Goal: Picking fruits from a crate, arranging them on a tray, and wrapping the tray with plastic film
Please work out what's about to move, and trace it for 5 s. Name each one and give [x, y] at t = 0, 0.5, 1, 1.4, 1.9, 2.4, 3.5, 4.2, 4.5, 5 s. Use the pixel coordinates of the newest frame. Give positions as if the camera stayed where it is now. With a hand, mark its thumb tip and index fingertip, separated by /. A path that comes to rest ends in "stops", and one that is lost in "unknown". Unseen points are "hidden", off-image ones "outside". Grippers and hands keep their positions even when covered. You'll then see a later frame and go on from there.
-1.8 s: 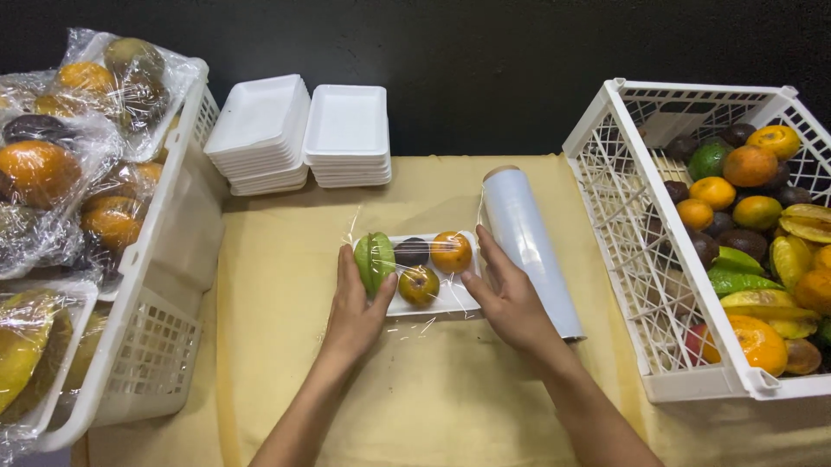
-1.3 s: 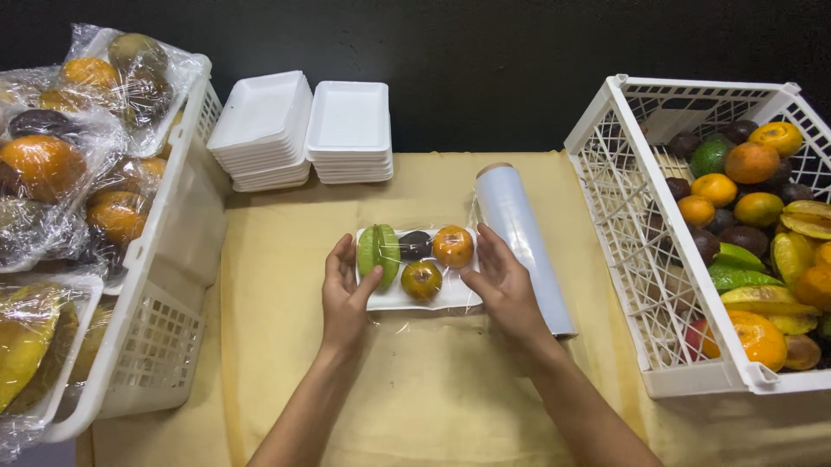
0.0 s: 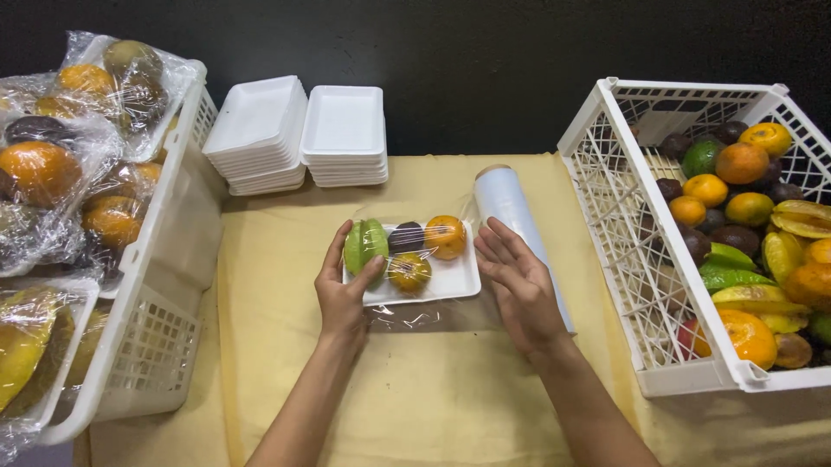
white foam tray of mixed fruit: [410, 262] [419, 251] [428, 237] [426, 228] [452, 223] [446, 221] [502, 215] [547, 218] [539, 225] [496, 236]
roll of plastic film: [522, 252] [522, 255] [518, 258] [488, 270] [457, 286] [457, 286] [431, 278] [408, 272] [374, 256] [307, 239]
left hand: [387, 260]/[348, 222] [394, 252]/[346, 210] [395, 238]/[346, 195] [382, 230]/[337, 192] [403, 229]/[360, 190] [402, 224]/[346, 194] [414, 259]/[422, 236] [419, 261]/[405, 222] [379, 247]/[363, 199] [283, 222]/[276, 178]
right hand: [481, 267]/[490, 219] [537, 235]/[544, 210] [527, 242]/[528, 213] [515, 242]/[515, 209] [574, 210]/[504, 187] [501, 185]/[483, 165] [575, 186]/[545, 175] [610, 196]/[585, 178] [603, 215]/[582, 203] [539, 227]/[535, 206]

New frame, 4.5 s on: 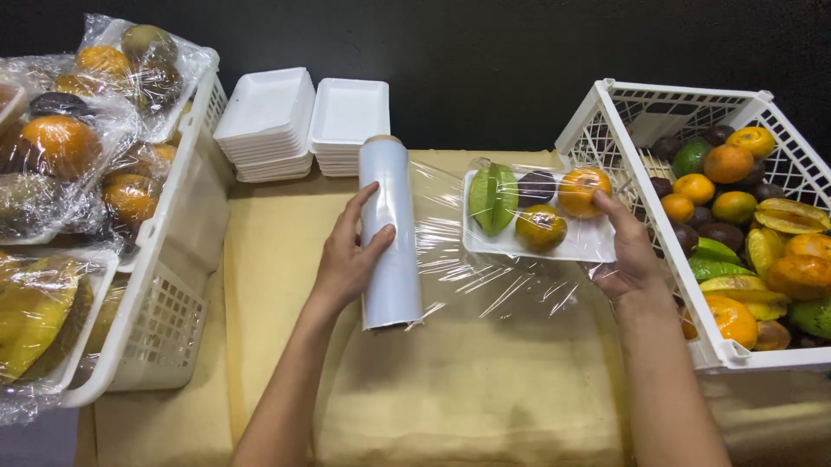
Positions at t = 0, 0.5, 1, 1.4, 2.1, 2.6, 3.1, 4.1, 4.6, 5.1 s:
white foam tray of mixed fruit: [540, 213] [498, 224] [459, 240] [434, 244] [429, 239] stops
roll of plastic film: [388, 233] [328, 212] [324, 200] [353, 181] [421, 184] [461, 191] [522, 193] [532, 209] stops
left hand: [390, 228]/[375, 183] [302, 199]/[294, 158] [293, 183]/[294, 140] [318, 167]/[317, 120] [386, 172]/[373, 141] [420, 235]/[404, 191] [428, 241]/[411, 196] [501, 217]/[505, 202] [490, 227]/[513, 207] [493, 227]/[500, 214]
right hand: [601, 202]/[581, 192] [540, 214]/[536, 196] [481, 227]/[487, 196] [449, 226]/[473, 208] [399, 179]/[423, 137] [450, 184]/[471, 147] [509, 195]/[528, 153] [531, 202]/[534, 175] [539, 199]/[535, 176] [544, 203]/[521, 195]

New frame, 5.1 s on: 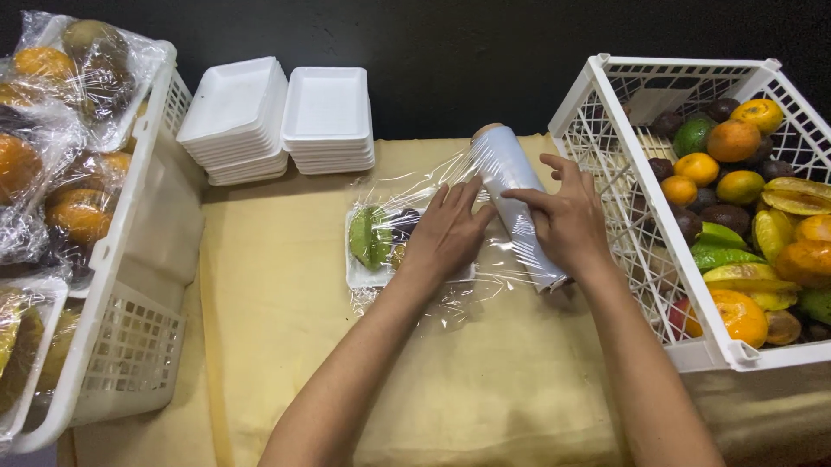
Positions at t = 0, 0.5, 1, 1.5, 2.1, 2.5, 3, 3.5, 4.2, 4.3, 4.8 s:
white foam tray of mixed fruit: [409, 245] [409, 245] [409, 245] [409, 245] [409, 245] [409, 245] [409, 245] [421, 244] [423, 240] stops
left hand: [481, 227]/[487, 213] [475, 222]/[481, 203] [495, 225]/[506, 209] [496, 252]/[510, 245] [514, 282]/[510, 260] [491, 304]/[495, 305] [505, 209]/[510, 190] [468, 172]/[474, 167] [473, 150]/[477, 155] [461, 149]/[466, 153] [439, 149]/[446, 144]
right hand: [534, 200]/[509, 192] [532, 206]/[508, 228] [517, 198]/[516, 162] [516, 199]/[512, 169] [520, 199]/[514, 169] [521, 197]/[516, 170] [527, 196]/[520, 168] stops

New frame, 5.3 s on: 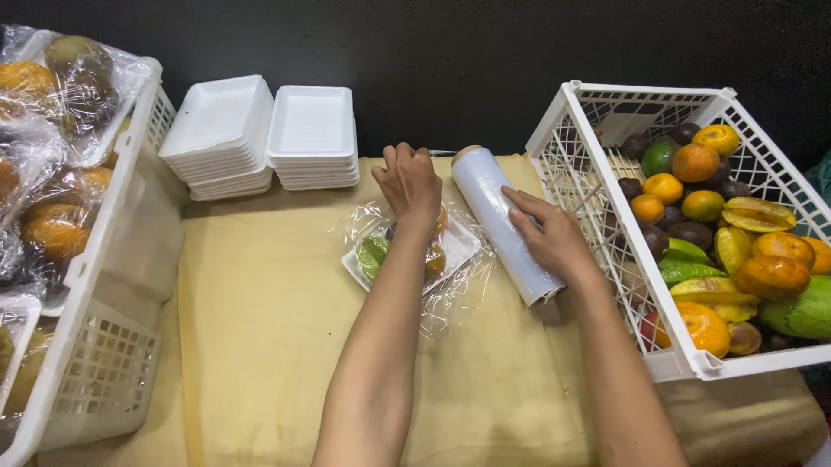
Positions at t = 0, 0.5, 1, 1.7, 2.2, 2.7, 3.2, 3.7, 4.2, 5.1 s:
white foam tray of mixed fruit: [410, 253] [413, 253] [411, 255] [414, 256] [419, 257] [417, 259] [414, 266] [412, 277] [422, 286] [420, 290]
roll of plastic film: [508, 226] [511, 225] [523, 224] [539, 216] [544, 221] stops
left hand: [417, 170]/[427, 164] [411, 170]/[416, 163] [411, 166]/[407, 152] [428, 180]/[422, 188] [429, 170]/[425, 176] [418, 166]/[416, 172] [417, 197]/[435, 185] [408, 181]/[403, 184] [377, 235]/[375, 228] [405, 250]/[409, 232]
right hand: [514, 211]/[504, 187] [520, 214]/[510, 191] [530, 221]/[523, 199] [493, 207]/[495, 190] [503, 206]/[497, 208] [466, 229]/[467, 220] [503, 201]/[505, 189] [432, 250]/[450, 198] [441, 235]/[447, 235] [422, 252]/[430, 244]

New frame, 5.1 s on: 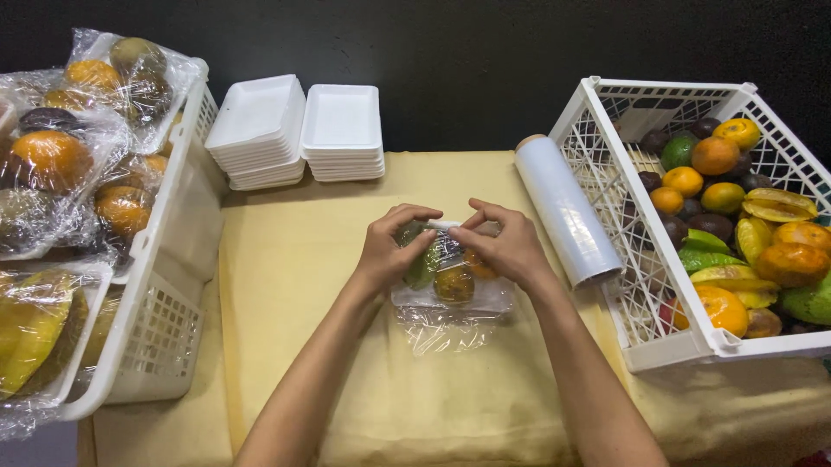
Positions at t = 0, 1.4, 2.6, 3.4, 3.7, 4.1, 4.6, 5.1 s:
white foam tray of mixed fruit: [451, 270] [446, 271] [444, 285] [450, 285] [442, 276] [433, 280] [430, 243] [376, 250]
left hand: [437, 232]/[441, 216] [408, 247]/[409, 225] [402, 236]/[426, 240] [406, 223]/[423, 238] [403, 227]/[415, 251] [386, 231]/[399, 234] [323, 221]/[368, 203] [311, 233]/[339, 225]
right hand: [453, 235]/[460, 228] [468, 219]/[467, 210] [501, 243]/[471, 224] [460, 246]/[460, 249] [468, 230]/[469, 252] [460, 246]/[452, 220] [489, 205]/[473, 202] [428, 235]/[420, 216]

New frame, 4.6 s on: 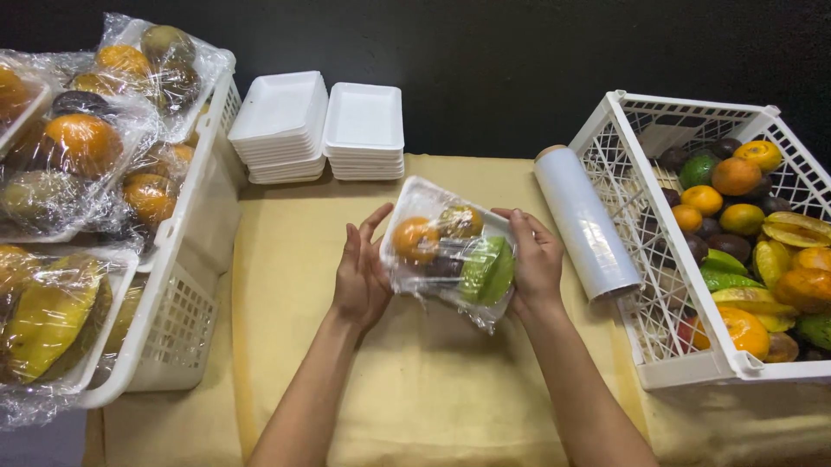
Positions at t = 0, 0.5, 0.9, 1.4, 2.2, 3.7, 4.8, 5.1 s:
white foam tray of mixed fruit: [452, 249] [395, 253] [402, 261] [410, 262] [414, 257] [291, 156] [28, 8] [21, 40]
left hand: [349, 221]/[391, 206] [332, 232]/[359, 225] [340, 237]/[366, 259] [359, 239]/[388, 230] [393, 277]/[380, 237] [249, 225]/[250, 182] [286, 210]/[309, 211] [290, 211]/[311, 214]
right hand: [514, 214]/[498, 210] [449, 240]/[441, 221] [425, 218]/[411, 197] [444, 231]/[423, 222] [457, 227]/[419, 223] [373, 178]/[365, 150] outside outside/[76, 6]

